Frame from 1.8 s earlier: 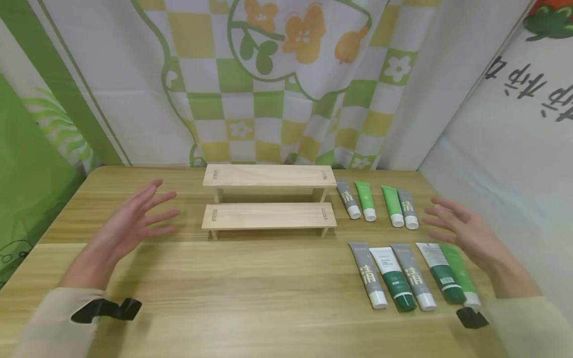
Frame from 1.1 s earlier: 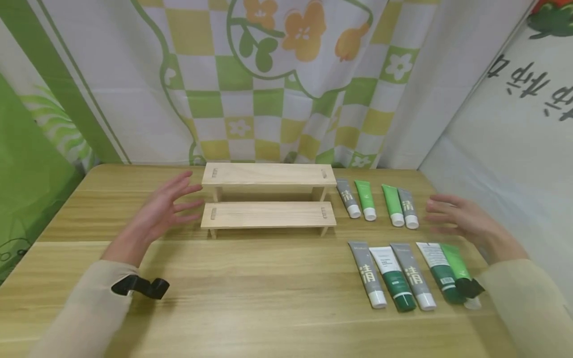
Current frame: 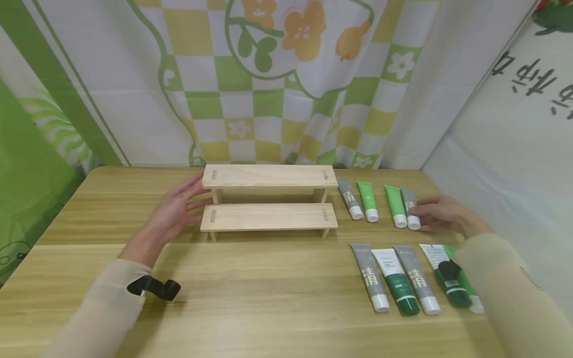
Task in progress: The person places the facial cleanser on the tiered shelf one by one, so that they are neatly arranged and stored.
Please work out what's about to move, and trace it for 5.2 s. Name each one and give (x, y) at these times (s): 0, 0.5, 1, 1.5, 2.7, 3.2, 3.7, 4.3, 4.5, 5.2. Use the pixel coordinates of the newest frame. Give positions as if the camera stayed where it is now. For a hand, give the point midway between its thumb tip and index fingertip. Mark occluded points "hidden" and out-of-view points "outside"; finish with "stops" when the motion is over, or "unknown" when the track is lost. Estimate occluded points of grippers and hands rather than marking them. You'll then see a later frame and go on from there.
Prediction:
small gray cleanser tube: (410, 209) (410, 209) (411, 210) (413, 211) (392, 178) (354, 156) (302, 150) (253, 145) (242, 142) (214, 145)
right hand: (415, 208) (414, 210) (410, 214) (411, 217) (394, 179) (357, 159) (306, 154) (258, 149) (248, 146) (220, 150)

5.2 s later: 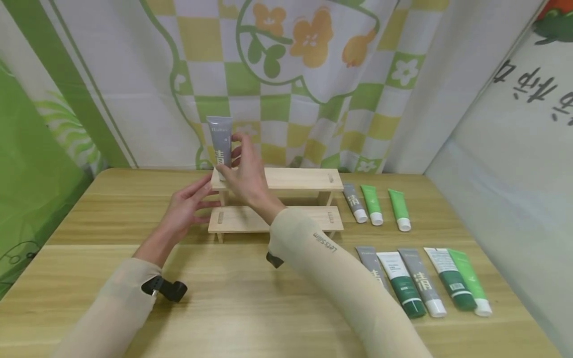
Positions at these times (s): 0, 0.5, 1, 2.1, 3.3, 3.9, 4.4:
right hand: (229, 153) (228, 156) (228, 156) (282, 161) (399, 185) (417, 197) (413, 205)

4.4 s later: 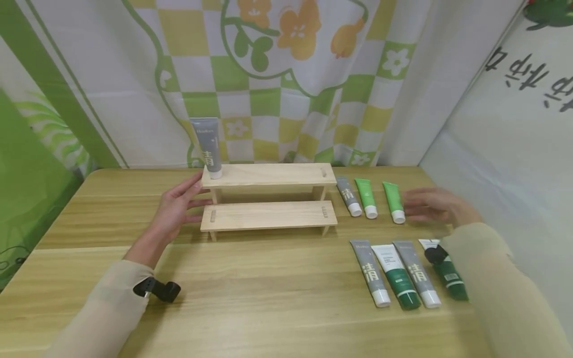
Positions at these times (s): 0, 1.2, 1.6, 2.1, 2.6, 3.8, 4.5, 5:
small green cleanser tube: (394, 202) (394, 201) (393, 201) (394, 191) (387, 178) (337, 156) (293, 152) (266, 148)
right hand: (407, 197) (399, 200) (399, 199) (398, 188) (391, 174) (344, 155) (301, 150) (274, 147)

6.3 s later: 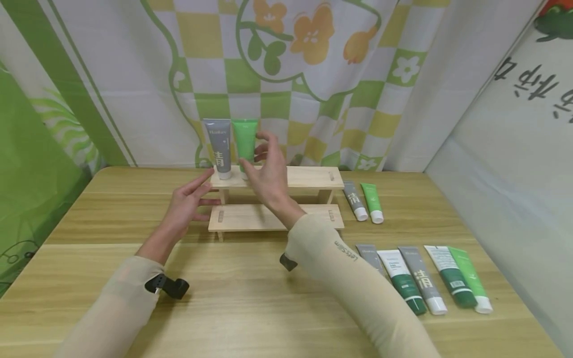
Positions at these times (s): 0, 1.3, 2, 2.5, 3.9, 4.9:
right hand: (253, 148) (255, 154) (269, 159) (304, 165) (385, 188) (380, 199)

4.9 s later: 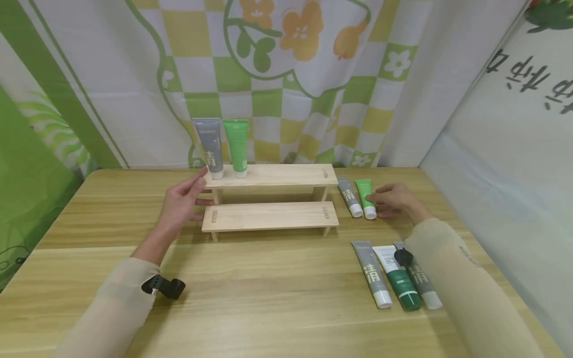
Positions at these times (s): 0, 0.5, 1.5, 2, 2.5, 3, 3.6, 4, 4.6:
small green cleanser tube: (366, 199) (365, 198) (373, 199) (377, 192) (371, 181) (354, 167) (318, 156) (296, 154) (274, 145)
right hand: (375, 195) (370, 197) (380, 196) (381, 190) (377, 178) (359, 167) (325, 157) (304, 156) (281, 149)

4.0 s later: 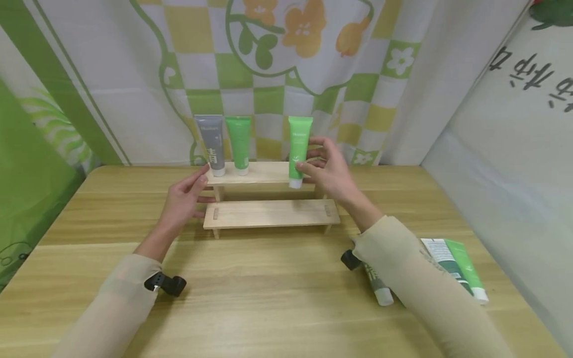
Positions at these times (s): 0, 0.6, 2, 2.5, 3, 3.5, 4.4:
small green cleanser tube: (298, 151) (276, 143) (269, 144) stops
right hand: (306, 154) (283, 146) (275, 148) (277, 154) (299, 154) (345, 153) (368, 181)

